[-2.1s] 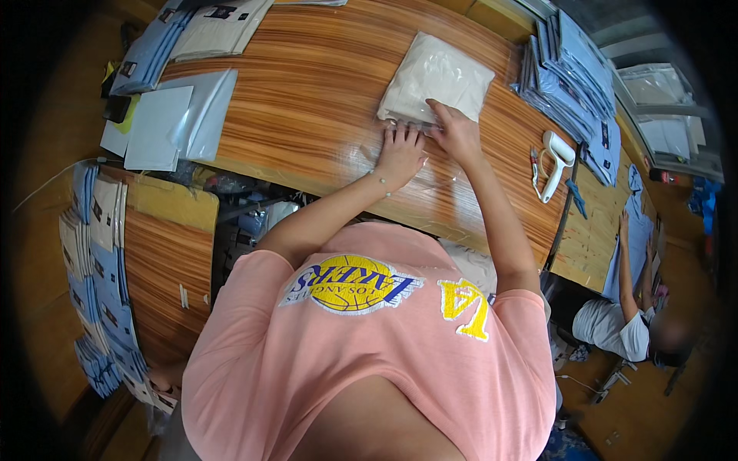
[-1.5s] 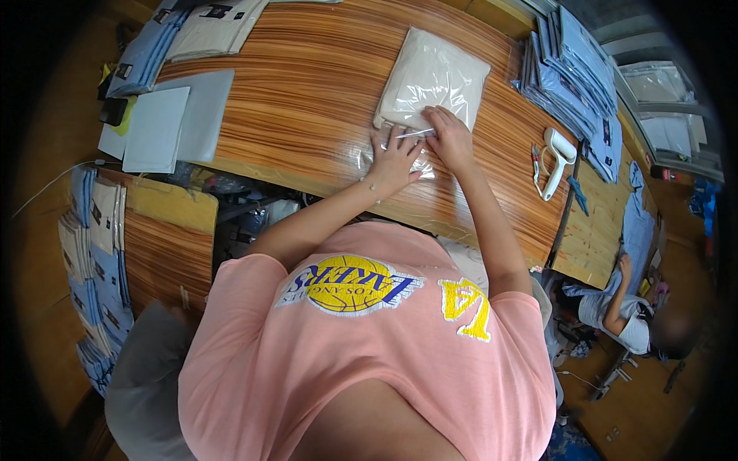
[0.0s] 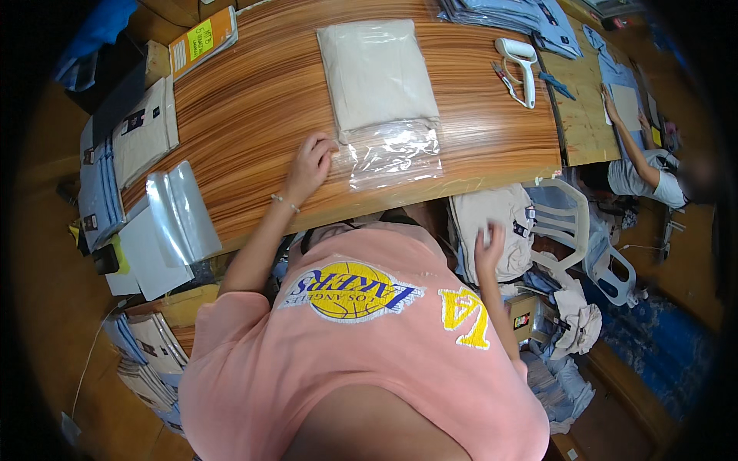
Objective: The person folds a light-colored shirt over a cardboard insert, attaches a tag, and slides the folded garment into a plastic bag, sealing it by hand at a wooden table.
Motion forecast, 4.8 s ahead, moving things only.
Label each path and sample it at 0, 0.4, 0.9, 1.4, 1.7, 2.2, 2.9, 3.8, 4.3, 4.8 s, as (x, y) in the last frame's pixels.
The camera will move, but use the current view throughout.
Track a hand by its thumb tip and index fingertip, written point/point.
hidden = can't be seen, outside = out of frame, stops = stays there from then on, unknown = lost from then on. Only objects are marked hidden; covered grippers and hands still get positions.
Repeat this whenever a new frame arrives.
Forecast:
cream shirt in clear plastic bag: (378, 78) (378, 73) (375, 75) (375, 75) (376, 73) (375, 73) (372, 73) (356, 22) outside (366, 79)
left hand: (336, 155)/(335, 150) (343, 151)/(343, 143) (344, 151)/(345, 138) (340, 132)/(336, 130) (331, 101)/(331, 106) (330, 97)/(329, 105) (332, 105)/(327, 85) (326, 80)/(312, 56) (308, 1)/outside (350, 34)/(337, 21)
right hand: (482, 232)/(488, 223) (444, 132)/(440, 126) (441, 136)/(434, 127) (436, 109)/(436, 115) (431, 83)/(424, 92) (430, 81)/(424, 84) (423, 85)/(422, 76) (411, 66)/(411, 43) outside (358, 29)/(358, 18)

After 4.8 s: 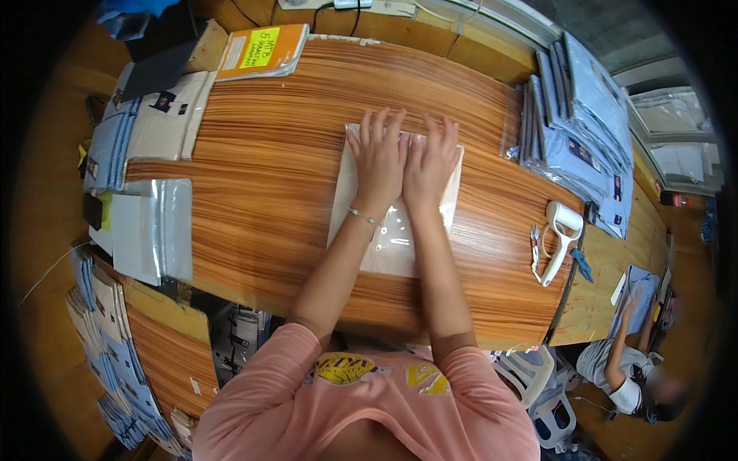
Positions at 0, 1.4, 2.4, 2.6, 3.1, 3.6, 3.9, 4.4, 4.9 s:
cream shirt in clear plastic bag: (395, 198) (400, 199) (401, 203) (389, 216) (370, 281) (374, 261) (380, 260) (332, 274) (106, 225)
cream shirt in clear plastic bag: (170, 116) (170, 116) (170, 116) (170, 116) (170, 116) (167, 117) (168, 116) (149, 104) (175, 114)
left hand: (407, 137)/(401, 112) (398, 131)/(400, 114) (396, 148)/(381, 114) (388, 169)/(382, 133) (370, 217)/(360, 184) (181, 144)/(172, 147) (169, 138)/(177, 136) (154, 97)/(154, 95) (170, 133)/(186, 120)
right hand: (417, 135)/(425, 119) (424, 135)/(430, 121) (426, 150)/(446, 128) (411, 175)/(428, 148) (394, 214)/(410, 181) (445, 255)/(458, 243) (452, 269)/(454, 263) (426, 281)/(425, 270) (246, 190)/(254, 173)

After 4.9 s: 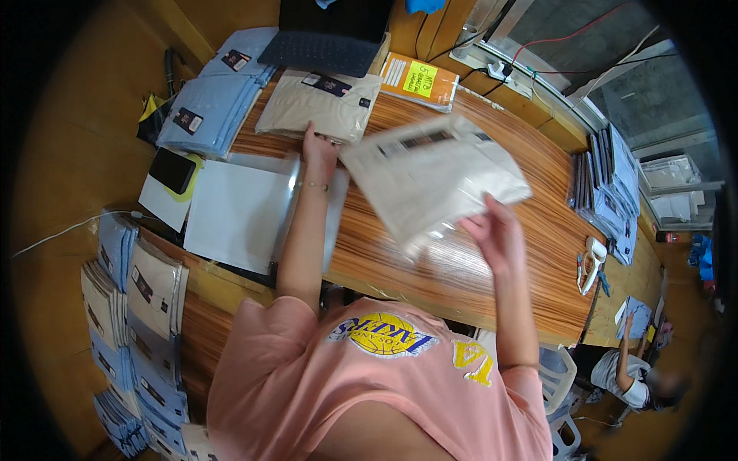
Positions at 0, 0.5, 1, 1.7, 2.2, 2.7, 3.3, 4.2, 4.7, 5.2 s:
cream shirt in clear plastic bag: (436, 179) (329, 100) (321, 99) stops
cream polo shirt with tag: hidden (512, 367) (512, 367) (512, 367) (482, 359) (477, 355) (474, 370) (447, 381) (530, 402) (639, 326)
left hand: (314, 121)/(324, 116) (285, 142)/(310, 131) (302, 121)/(284, 132) (481, 150)/(449, 110) (593, 438)/(586, 442) (499, 332)/(504, 323) (499, 344)/(503, 339) (461, 337)/(463, 334) (546, 380)/(540, 373) (689, 181)/(692, 186)
right hand: (487, 198)/(476, 188) (317, 126)/(314, 121) (343, 131)/(347, 121) (541, 350)/(548, 348) (478, 391)/(478, 391) (479, 390)/(484, 392) (464, 423)/(467, 422) (454, 424)/(455, 420) (551, 452)/(557, 443) unknown

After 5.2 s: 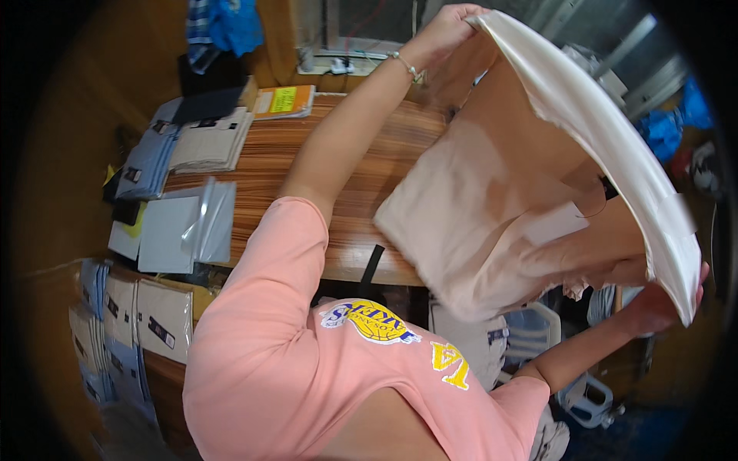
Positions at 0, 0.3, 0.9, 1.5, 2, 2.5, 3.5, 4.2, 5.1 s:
cream polo shirt with tag: (536, 190) (415, 150) (360, 154) (360, 181) (353, 183) (348, 170) (309, 189) stops
cardboard insert sheet: (168, 234) (168, 234) (168, 234) (168, 234) (168, 234) (168, 234) (170, 234) (265, 138) (301, 187)
left hand: (481, 19)/(494, 20) (333, 25)/(349, 24) (309, 211)/(297, 188) (295, 224)/(290, 206) (265, 159)/(260, 154) (280, 137)/(274, 130) (186, 241)/(176, 233) (213, 180)/(218, 175) (287, 225)/(273, 198)
right hand: (693, 303)/(705, 283) (399, 243)/(395, 199) (434, 197)/(446, 181) (451, 246)/(460, 226) (439, 190)/(442, 174) (432, 151)/(438, 135) (478, 228)/(501, 216) (346, 166)/(346, 159) (340, 207)/(347, 195)

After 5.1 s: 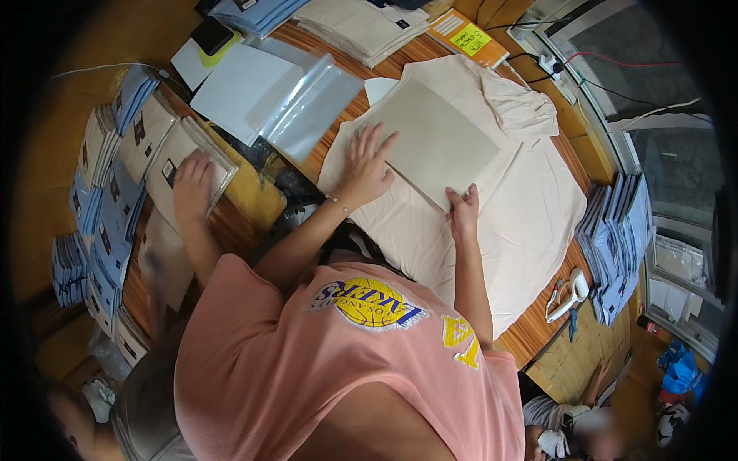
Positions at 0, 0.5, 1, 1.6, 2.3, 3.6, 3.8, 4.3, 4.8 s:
cream polo shirt with tag: (467, 196) (467, 196) (467, 196) (467, 196) (467, 196) (467, 196) (467, 196) (501, 222) (514, 201)
left hand: (387, 167)/(396, 133) (393, 174)/(394, 147) (391, 178)/(397, 150) (387, 176)/(394, 148) (388, 174)/(390, 144) (375, 239)/(370, 239) (353, 231)/(361, 244) (314, 211)/(320, 214) (458, 166)/(472, 137)
right hand: (448, 189)/(460, 180) (454, 192)/(468, 176) (456, 195)/(469, 178) (449, 193)/(458, 175) (451, 190)/(459, 172) (468, 255)/(470, 246) (449, 344)/(448, 339) (474, 341)/(474, 340) (544, 289)/(544, 283)

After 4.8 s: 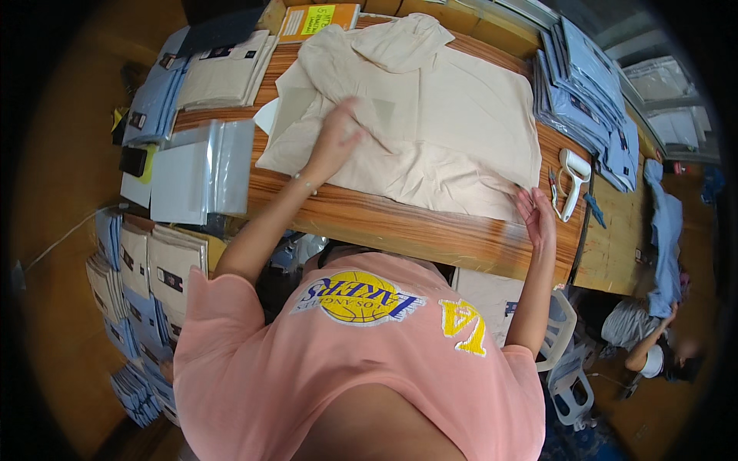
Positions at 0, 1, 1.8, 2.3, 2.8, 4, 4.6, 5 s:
cream polo shirt with tag: (409, 129) (434, 113) (373, 151) (361, 149) (363, 156) (412, 165) (411, 200) (412, 209)
left hand: (361, 133)/(355, 100) (374, 128)/(384, 107) (296, 148)/(290, 147) (310, 171)/(298, 159) (319, 164)/(316, 159) (360, 72)/(339, 59) (272, 165)/(280, 159) (277, 183)/(279, 174)
right hand: (536, 193)/(533, 186) (497, 192)/(514, 178) (325, 110)/(331, 105) (354, 30)/(365, 25) (449, 123)/(435, 107) (517, 126)/(516, 118) (536, 249)/(536, 247) (530, 254)/(530, 250)

